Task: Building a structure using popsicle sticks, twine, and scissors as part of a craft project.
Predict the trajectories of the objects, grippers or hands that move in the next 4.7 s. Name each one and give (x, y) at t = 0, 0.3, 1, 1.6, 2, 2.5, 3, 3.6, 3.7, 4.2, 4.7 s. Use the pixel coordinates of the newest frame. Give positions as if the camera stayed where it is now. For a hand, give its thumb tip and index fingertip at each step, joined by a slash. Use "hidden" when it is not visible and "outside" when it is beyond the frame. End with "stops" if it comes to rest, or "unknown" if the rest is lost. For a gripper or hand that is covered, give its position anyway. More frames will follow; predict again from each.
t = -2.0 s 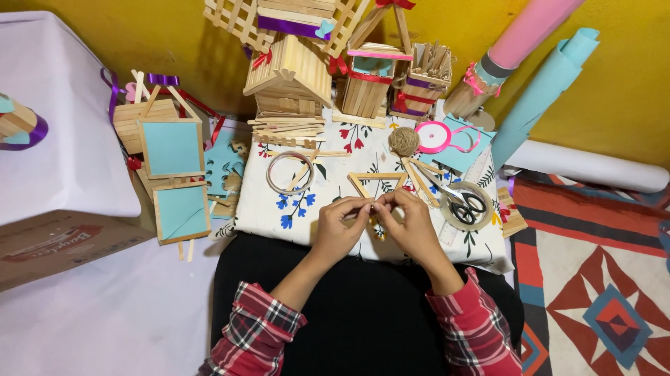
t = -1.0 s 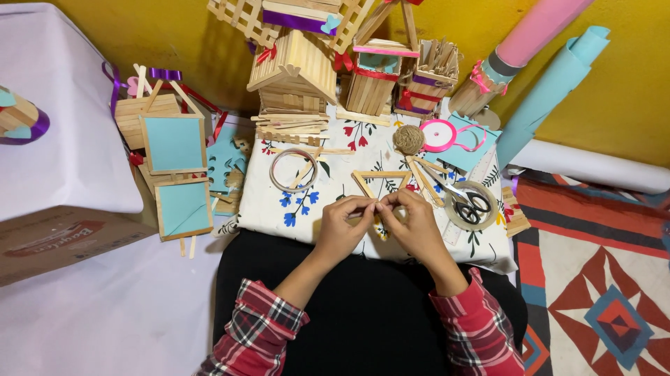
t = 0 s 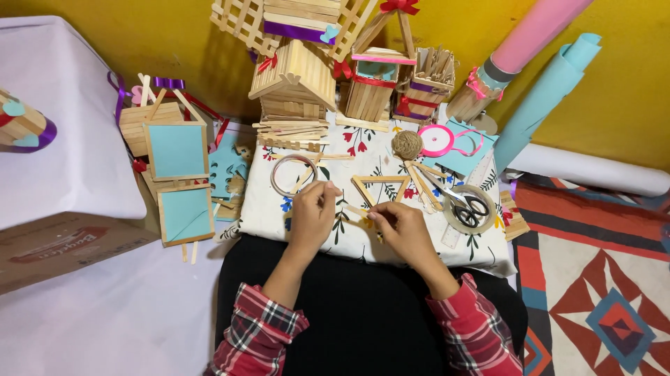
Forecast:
thin double-sided tape roll: (294, 176) (295, 178) (367, 192) (361, 198) (355, 196) (351, 196) (352, 198) (356, 198) (355, 198) (361, 199) (363, 200)
black-handled scissors: (457, 202) (457, 202) (457, 202) (454, 198) (456, 198) (408, 210) (405, 214) (415, 207) (431, 198) (465, 202) (465, 202)
wooden popsicle stick: (358, 211) (343, 222) (360, 222) (376, 222) stops
left hand: (331, 182)/(341, 196) (312, 193)/(312, 193) (374, 215)/(373, 203) (360, 206)/(361, 191) (356, 204)/(356, 188) (352, 201)/(351, 185) (359, 209)/(360, 192) (360, 215)/(359, 209) (358, 214)/(358, 206) (366, 218)/(375, 199) (369, 220)/(379, 199)
right hand: (372, 218)/(371, 216) (349, 224)/(352, 223) (378, 206)/(379, 201) (481, 223)/(482, 215) (471, 216)/(474, 205) (427, 233)/(427, 215) (428, 234)/(426, 219) (434, 222)/(433, 206) (451, 219)/(455, 204) (404, 203)/(407, 192) (378, 208)/(381, 209)

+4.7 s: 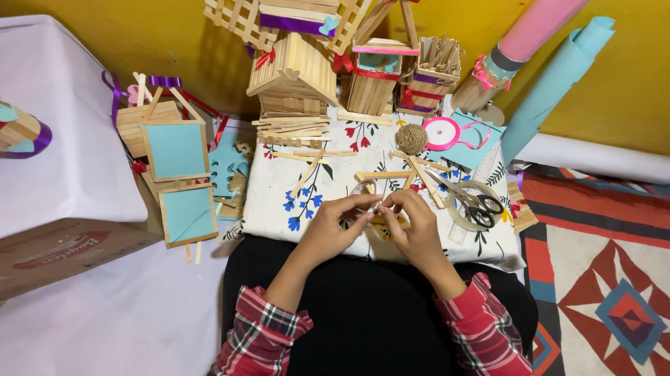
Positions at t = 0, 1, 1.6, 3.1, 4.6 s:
thin double-sided tape roll: (363, 198) (309, 177) stops
wooden popsicle stick: (379, 220) (376, 200) (379, 201) (380, 205) (368, 197)
left hand: (371, 219)/(380, 196) (370, 202)/(362, 201) (361, 198)/(364, 193) (376, 208)/(381, 204) (334, 183)/(337, 184)
right hand: (380, 206)/(383, 206) (381, 213)/(397, 183) (391, 205)/(402, 184) (384, 208)/(384, 209) (396, 208)/(393, 193)

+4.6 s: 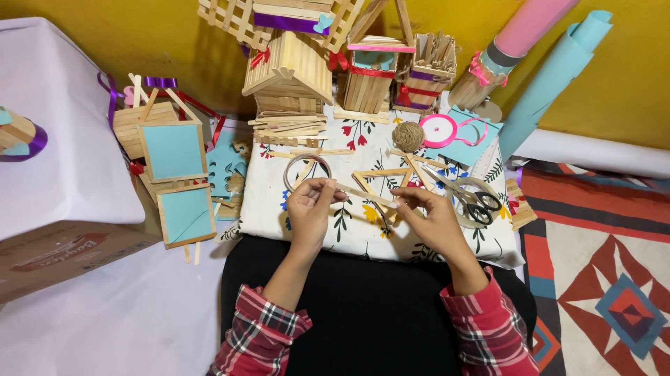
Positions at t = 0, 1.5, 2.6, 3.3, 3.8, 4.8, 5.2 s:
wooden popsicle stick: (365, 195) (353, 198) (352, 198) (395, 203) (394, 209) stops
left hand: (332, 182)/(334, 183) (375, 204)/(375, 206) (372, 203)/(372, 205) (380, 230)/(380, 229) (380, 218)/(384, 218) stops
right hand: (394, 206)/(391, 192) (379, 208)/(382, 199) (393, 201)/(386, 196) (413, 194)/(409, 178) (389, 216)/(388, 207) (382, 211)/(384, 206) (384, 212)/(386, 206)

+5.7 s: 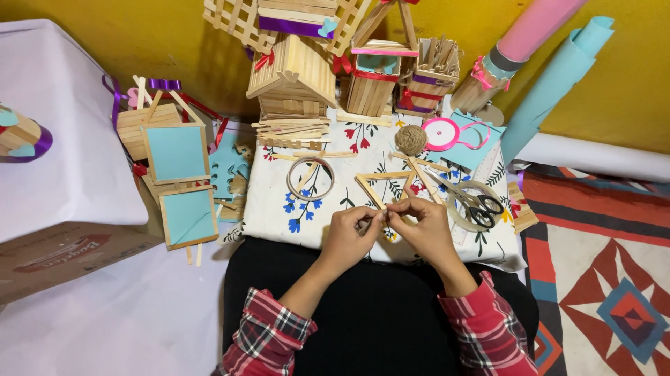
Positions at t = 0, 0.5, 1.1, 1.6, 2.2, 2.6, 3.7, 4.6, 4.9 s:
popsicle stick triangle: (385, 188) (385, 188) (385, 188) (385, 188) (362, 207) stops
wooden popsicle stick: (394, 212) (382, 208) (365, 202) (376, 212) (405, 184) (377, 197) stops
left hand: (381, 217)/(383, 220) (375, 211)/(381, 205) (365, 198)/(371, 196) (369, 206)/(375, 209) (336, 219)/(344, 218) (379, 219)/(353, 182) (387, 226)/(359, 178) stops
right hand: (386, 212)/(387, 206) (380, 205)/(382, 205) (445, 191)/(447, 189) (391, 227)/(385, 225) (406, 196)/(405, 192) (386, 202)/(385, 200) (385, 206)/(385, 203) (383, 210)/(381, 195) (384, 211)/(382, 196)

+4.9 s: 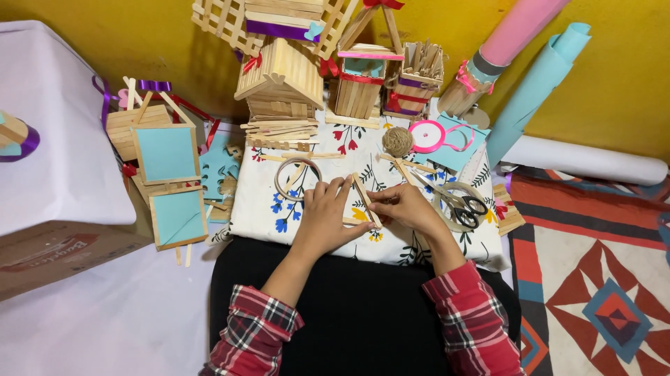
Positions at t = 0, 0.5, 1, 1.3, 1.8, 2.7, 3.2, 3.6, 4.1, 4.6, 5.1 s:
thin double-sided tape roll: (298, 179) (298, 179) (298, 179) (298, 179) (298, 179) (298, 179) (312, 169) (343, 186) (324, 177) (264, 166) (264, 172)
popsicle stick triangle: (355, 208) (355, 206) (356, 207) (356, 206) (387, 167) (369, 177) (363, 183) stops
wooden popsicle stick: (366, 201) (366, 200) (367, 202) (368, 201) (394, 182) (383, 166) (376, 174) stops
left hand: (374, 225)/(351, 179) (374, 224)/(360, 182) (374, 224)/(360, 182) (371, 226)/(359, 180) (356, 197)/(312, 156) (337, 190)/(331, 168) (328, 188)/(323, 188) (356, 209)/(358, 199) (338, 197)/(334, 174) (271, 177)/(258, 165) (268, 178)/(261, 170)
right hand: (373, 210)/(371, 196) (374, 223)/(371, 197) (374, 223)/(371, 198) (374, 224)/(371, 199) (386, 185)/(388, 178) (388, 189)/(391, 186) (376, 187)/(376, 176) (361, 200)/(359, 193) (374, 198)/(369, 176) (346, 163)/(341, 154) (319, 137)/(316, 130)

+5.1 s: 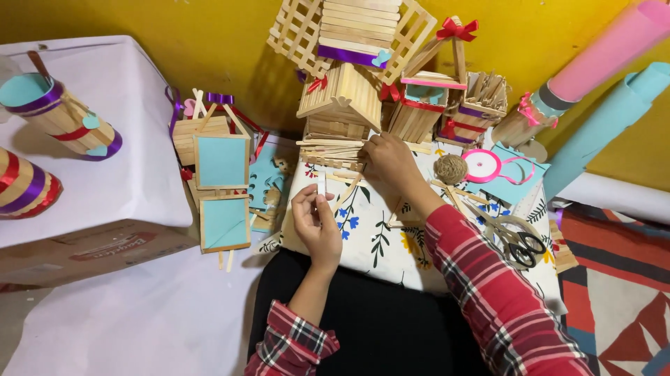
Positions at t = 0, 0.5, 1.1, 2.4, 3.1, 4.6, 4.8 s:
thin double-sided tape roll: (321, 189) (322, 190) (324, 190) (367, 212) (389, 220) stops
black-handled scissors: (509, 236) (509, 236) (509, 236) (509, 236) (509, 236) (464, 232) (441, 238)
wooden popsicle stick: hidden hidden (358, 155) (363, 203) (391, 221) (420, 243) (420, 243)
wooden popsicle stick: hidden hidden hidden (462, 188) (426, 228) (435, 252) (435, 252)
left hand: (322, 195)/(316, 186) (324, 196)/(324, 187) (339, 194)/(330, 174) (361, 196)/(369, 204) (396, 224)/(403, 223) (383, 226)/(384, 210) (383, 228)/(384, 210)
right hand: (369, 157)/(367, 151) (374, 153)/(376, 151) (383, 160)/(380, 163) (447, 203)/(444, 203) (427, 233)/(422, 229) (465, 263)/(472, 242) (464, 264)/(461, 251)

